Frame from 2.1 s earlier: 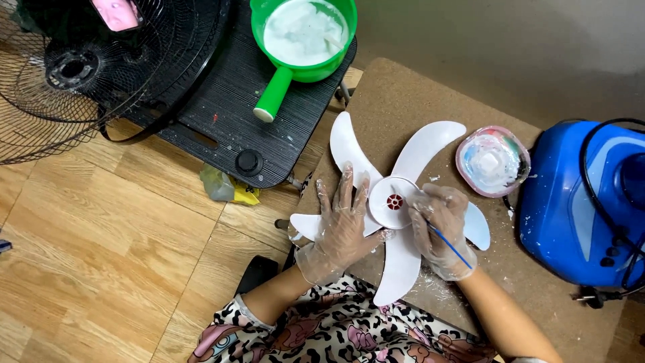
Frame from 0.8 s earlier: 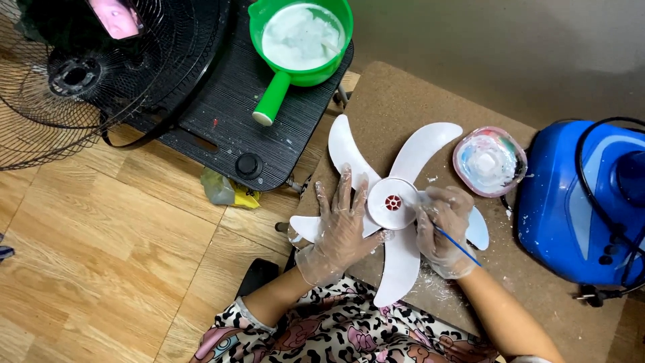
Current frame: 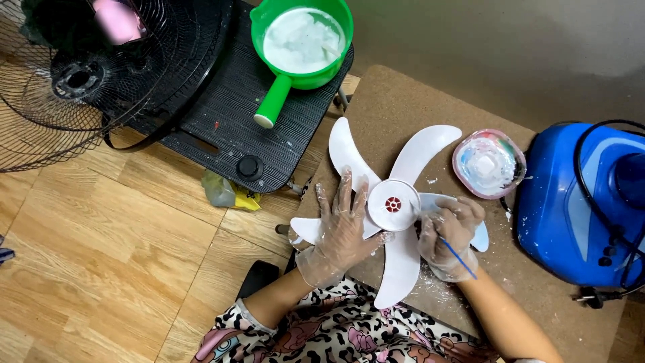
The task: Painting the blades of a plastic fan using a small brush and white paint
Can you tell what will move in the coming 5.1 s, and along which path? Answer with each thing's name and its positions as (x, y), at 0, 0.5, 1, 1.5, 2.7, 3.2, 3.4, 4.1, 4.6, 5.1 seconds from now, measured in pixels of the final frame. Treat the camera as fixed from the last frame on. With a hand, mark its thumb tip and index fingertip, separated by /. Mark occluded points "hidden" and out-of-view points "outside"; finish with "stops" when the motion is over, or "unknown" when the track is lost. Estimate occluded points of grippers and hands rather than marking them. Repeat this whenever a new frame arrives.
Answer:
small blue paintbrush: (447, 245) (514, 202) (514, 203) (470, 245) (449, 251) (439, 241) (446, 252) (461, 260) (513, 193) (523, 202)
left hand: (389, 235)/(366, 174) (393, 238)/(366, 178) (392, 238)/(367, 179) (390, 235)/(365, 176) (388, 235)/(365, 176) (389, 235)/(364, 175) (388, 236)/(365, 176) (388, 236)/(365, 178) (392, 238)/(365, 180) (399, 251)/(359, 175)
right hand: (429, 216)/(431, 220) (507, 175)/(498, 182) (510, 176)/(498, 178) (455, 215)/(448, 219) (428, 226)/(429, 231) (423, 223)/(422, 225) (426, 230)/(425, 232) (435, 231)/(431, 232) (509, 173)/(496, 192) (523, 192)/(513, 198)

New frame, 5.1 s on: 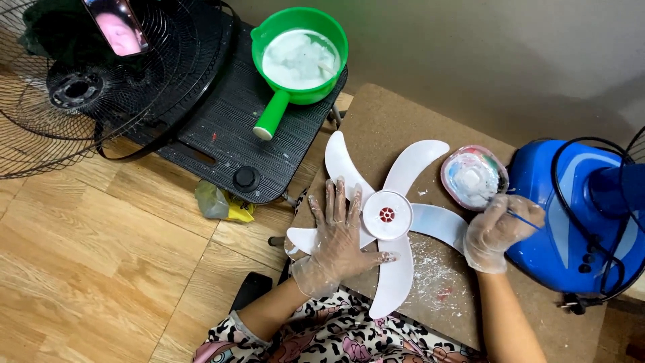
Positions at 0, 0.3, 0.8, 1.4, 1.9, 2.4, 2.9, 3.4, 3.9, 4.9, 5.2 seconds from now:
small blue paintbrush: (508, 211) (448, 252) (412, 251) (410, 249) (418, 247) (419, 256) (413, 245) (422, 242) (421, 244) (426, 251) (437, 245)
left hand: (392, 259)/(355, 185) (389, 251)/(357, 185) (382, 247)/(359, 185) (379, 249)/(359, 185) (381, 248)/(359, 183) (379, 248)/(360, 185) (380, 249)/(360, 187) (384, 248)/(361, 185) stops
right hand: (507, 201)/(498, 207) (428, 237)/(428, 222) (387, 236)/(387, 233) (387, 235)/(386, 228) (398, 233)/(395, 232) (399, 240)/(395, 240) (393, 229)/(389, 232) (399, 230)/(395, 234) (400, 231)/(394, 232) (408, 237)/(404, 239) (410, 228)/(406, 227)

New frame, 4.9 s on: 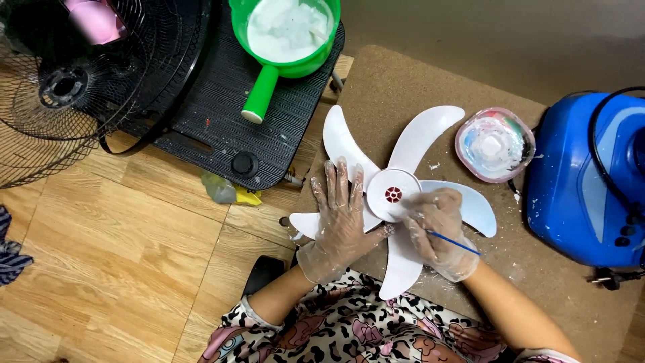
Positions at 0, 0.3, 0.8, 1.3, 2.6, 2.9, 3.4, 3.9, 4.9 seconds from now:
small blue paintbrush: (434, 233) (443, 230) (430, 234) (440, 242) (527, 182) (530, 184) (494, 199) (450, 214) (470, 206)
right hand: (414, 218)/(410, 220) (412, 212)/(408, 211) (408, 217)/(406, 214) (413, 222)/(407, 218) (515, 159)/(507, 169) (524, 170)/(511, 165) (484, 186)/(469, 188) (424, 212)/(415, 214) (446, 211)/(430, 208)

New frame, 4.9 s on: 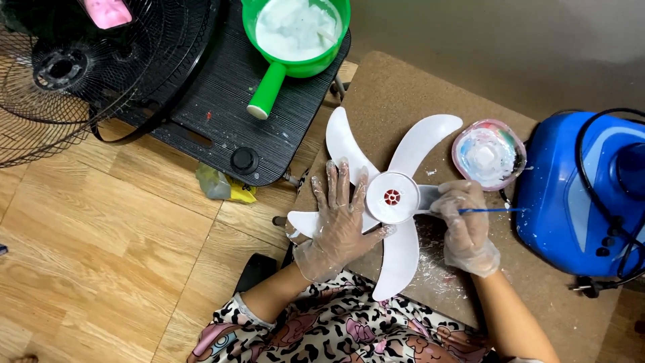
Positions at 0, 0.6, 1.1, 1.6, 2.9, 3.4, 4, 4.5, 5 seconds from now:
small blue paintbrush: (469, 211) (451, 220) (463, 210) (455, 210) (520, 192) (527, 191) (509, 192) (501, 197) (517, 203)
left hand: (390, 230)/(365, 168) (391, 230)/(360, 164) (390, 231)/(360, 165) (391, 231)/(360, 167) (364, 189)/(318, 158) (262, 146)/(324, 141) (241, 160)/(281, 128) (319, 207)/(301, 200) (297, 174)/(307, 183)
right hand: (446, 214)/(429, 211) (428, 213)/(417, 215) (441, 198)/(436, 206) (431, 200)/(440, 195) (515, 178)/(515, 163) (523, 177)/(533, 164) (509, 181)/(521, 166) (502, 182)/(509, 166) (511, 178)/(508, 172)

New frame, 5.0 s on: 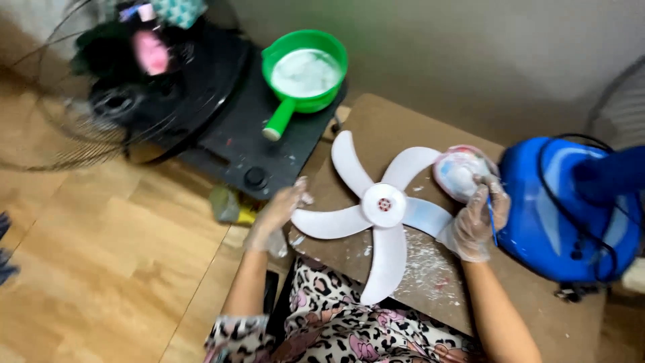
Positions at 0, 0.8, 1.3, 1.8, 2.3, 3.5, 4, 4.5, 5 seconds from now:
small blue paintbrush: (490, 207) (491, 202) (495, 201) (390, 234) (351, 207) (344, 194) (341, 195) (347, 195) (347, 197)
left hand: (302, 187)/(310, 197) (282, 175)/(304, 184) (290, 245)/(300, 205) (299, 199)/(287, 192) (296, 199)/(309, 209) (308, 207)/(316, 214) (302, 202)/(312, 216) (301, 200)/(312, 209) (300, 204)/(307, 210)
right hand: (482, 186)/(479, 181) (484, 186)/(482, 196) (491, 189)/(484, 194) (369, 220)/(369, 214) (327, 212)/(328, 211) (325, 202)/(326, 203) (321, 202)/(322, 204) (325, 204)/(325, 204) (325, 206)/(324, 208)

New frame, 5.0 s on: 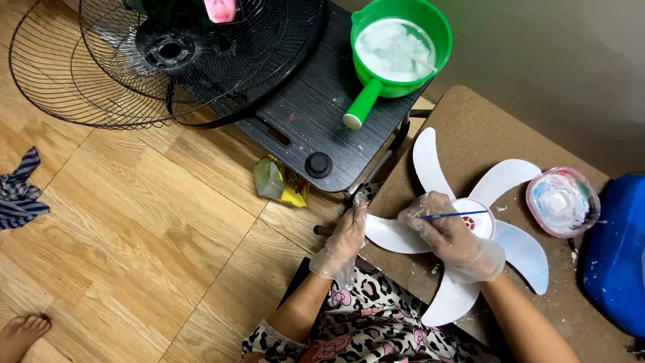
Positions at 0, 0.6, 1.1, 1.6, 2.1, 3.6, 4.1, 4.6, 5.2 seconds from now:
small blue paintbrush: (436, 216) (429, 219) (482, 214) hidden hidden outside outside outside (607, 253)
left hand: (366, 206)/(367, 209) (359, 213)/(355, 200) (354, 217)/(353, 199) (349, 222)/(354, 205) (385, 194)/(372, 200) outside outside (480, 300)/(499, 262) (476, 265)/(471, 194)
right hand: (408, 221)/(404, 221) (410, 224)/(407, 224) (443, 205)/(445, 208) (640, 229)/(627, 224) outside outside outside outside/(618, 308) (601, 225)/(600, 218)

